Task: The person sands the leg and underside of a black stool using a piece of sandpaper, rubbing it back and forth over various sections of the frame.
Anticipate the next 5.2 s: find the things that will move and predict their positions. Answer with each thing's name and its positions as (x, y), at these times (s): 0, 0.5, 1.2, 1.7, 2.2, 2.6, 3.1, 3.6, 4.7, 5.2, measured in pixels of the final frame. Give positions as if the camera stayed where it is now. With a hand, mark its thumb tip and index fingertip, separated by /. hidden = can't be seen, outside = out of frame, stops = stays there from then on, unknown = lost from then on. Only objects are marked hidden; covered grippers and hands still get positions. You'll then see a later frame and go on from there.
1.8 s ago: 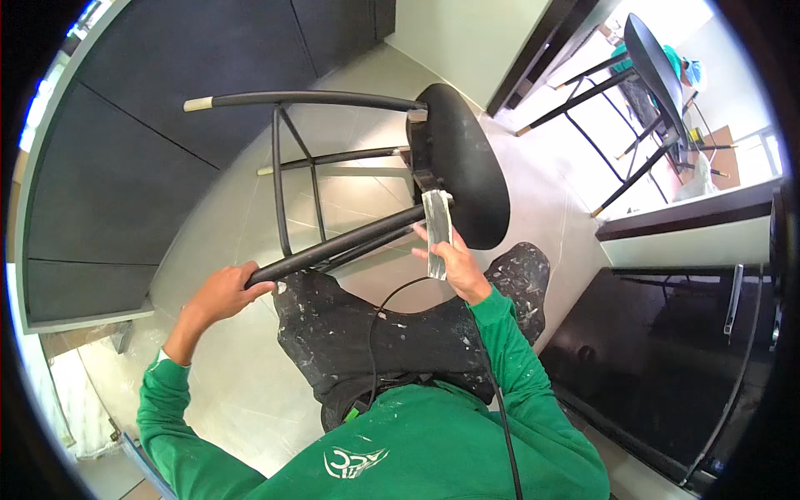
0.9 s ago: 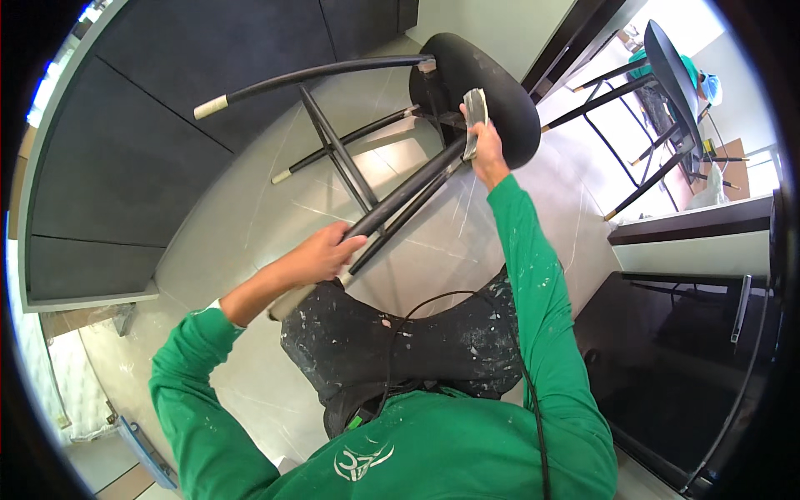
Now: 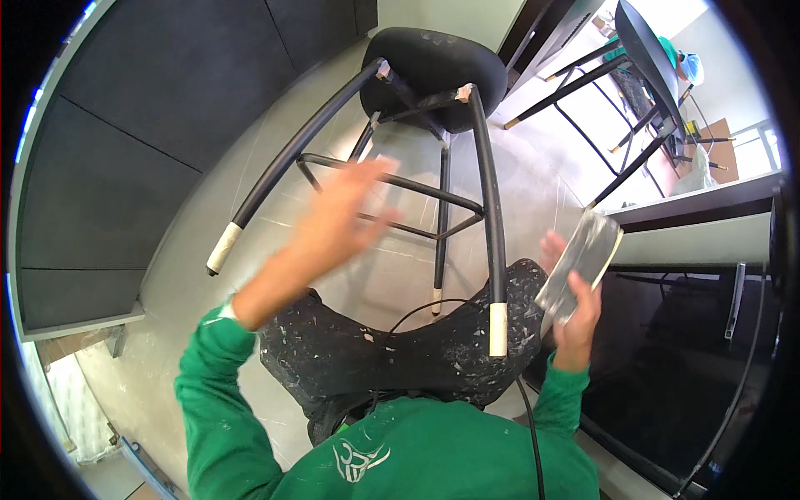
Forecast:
black bar stool: (406, 156) (391, 147) (365, 156) (344, 139) (363, 147) (370, 163) (375, 175) (370, 183) (374, 203) (375, 194)
folded gray sandpaper: (580, 262) (552, 304) (595, 129) (589, 59) (427, 324) (393, 268) (375, 238) (357, 239) hidden (366, 264)
left hand: (392, 213)/(394, 164) (285, 186)/(282, 188) (347, 231)/(345, 236) (433, 247)/(439, 253) (374, 222)/(362, 189) (447, 263)/(426, 239) (296, 142)/(262, 118) (277, 135)/(264, 133) (273, 134)/(262, 134) (278, 132)/(268, 131)
right hand: (573, 271)/(572, 231) (545, 307)/(563, 274) (588, 130)/(587, 116) (579, 62)/(572, 48) (463, 321)/(442, 327) (406, 283)/(409, 286) (373, 233)/(370, 243) (355, 237)/(354, 251) (361, 242)/(359, 241) (358, 249)/(360, 248)

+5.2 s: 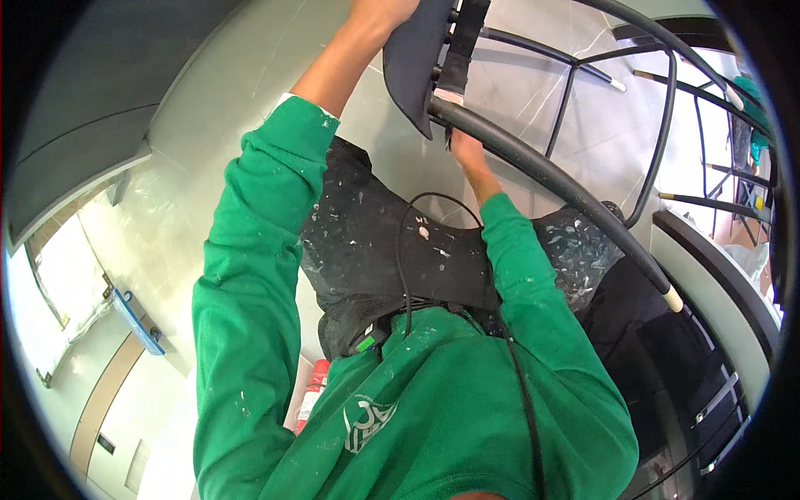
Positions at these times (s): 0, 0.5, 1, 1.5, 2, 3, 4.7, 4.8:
black bar stool: (519, 81) (513, 84) (503, 86) (505, 80) (507, 102) (522, 144) (520, 126) (522, 130)
folded gray sandpaper: (449, 137) (458, 141) (448, 133) (459, 128) (472, 124) (451, 127) hidden (452, 126)
right hand: (447, 119)/(447, 117) (454, 105)/(446, 111) (453, 109)/(444, 111) (440, 104)/(431, 108) (478, 119)/(465, 126) (448, 117)/(451, 118) (450, 115)/(452, 114) (449, 113)/(450, 112)

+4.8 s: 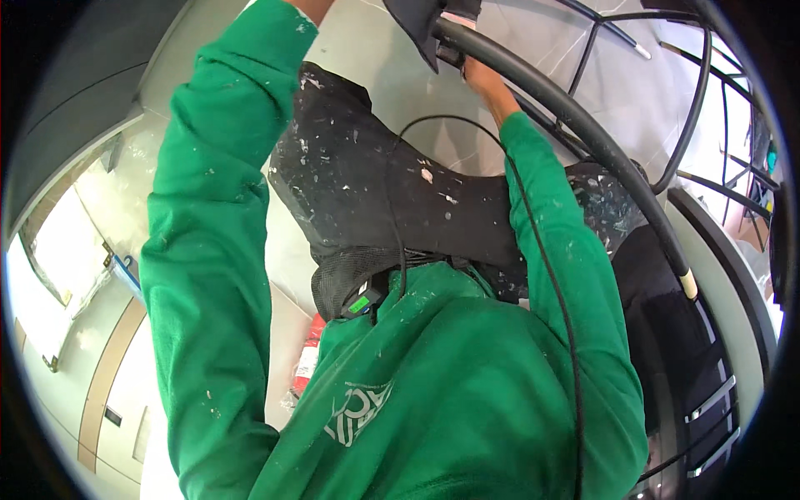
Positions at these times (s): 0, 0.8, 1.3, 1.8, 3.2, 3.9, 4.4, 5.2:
black bar stool: (544, 72) (543, 73) (548, 79) (552, 86) (540, 66) (549, 75) (523, 76) hidden
folded gray sandpaper: (462, 69) (502, 47) (460, 59) (475, 65) (450, 68) (458, 57) (486, 60) hidden
right hand: (460, 55)/(461, 55) (506, 52)/(494, 62) (470, 43)/(469, 43) (476, 45)/(476, 45) (451, 49)/(453, 51) (456, 43)/(460, 46) (479, 58)/(488, 48) (458, 41)/(463, 32)

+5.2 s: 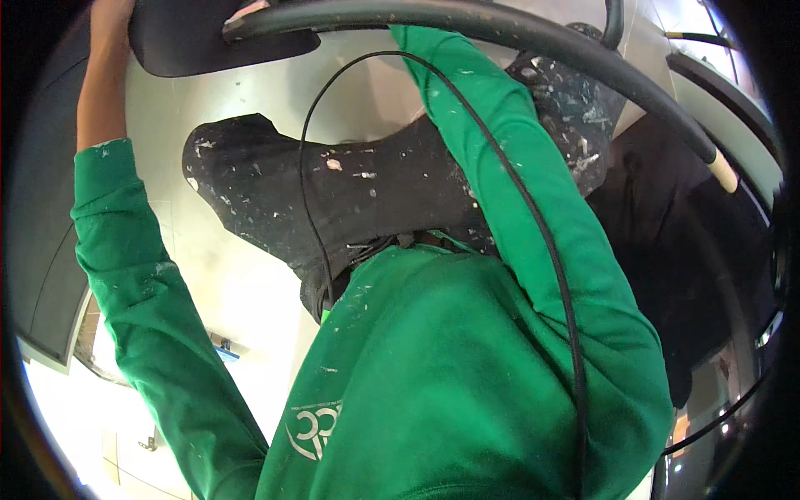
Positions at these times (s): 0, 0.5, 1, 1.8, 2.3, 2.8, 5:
black bar stool: hidden hidden (415, 5) outside outside outside hidden
folded gray sandpaper: hidden hidden (350, 38) (377, 1) outside outside outside
right hand: (342, 9)/outside (342, 6)/outside (336, 30)/(351, 34) (375, 8)/outside outside outside outside

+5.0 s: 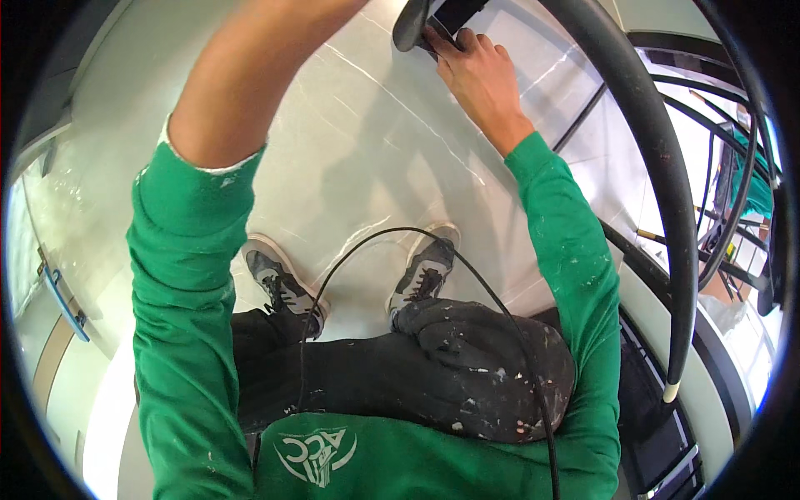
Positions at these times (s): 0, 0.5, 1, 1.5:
black bar stool: hidden hidden (621, 89) (633, 118)
folded gray sandpaper: (440, 36) (450, 47) (446, 43) (486, 160)
right hand: (448, 61)/(428, 30) (454, 65)/(439, 37) (459, 69)/(448, 42) (486, 128)/(460, 131)

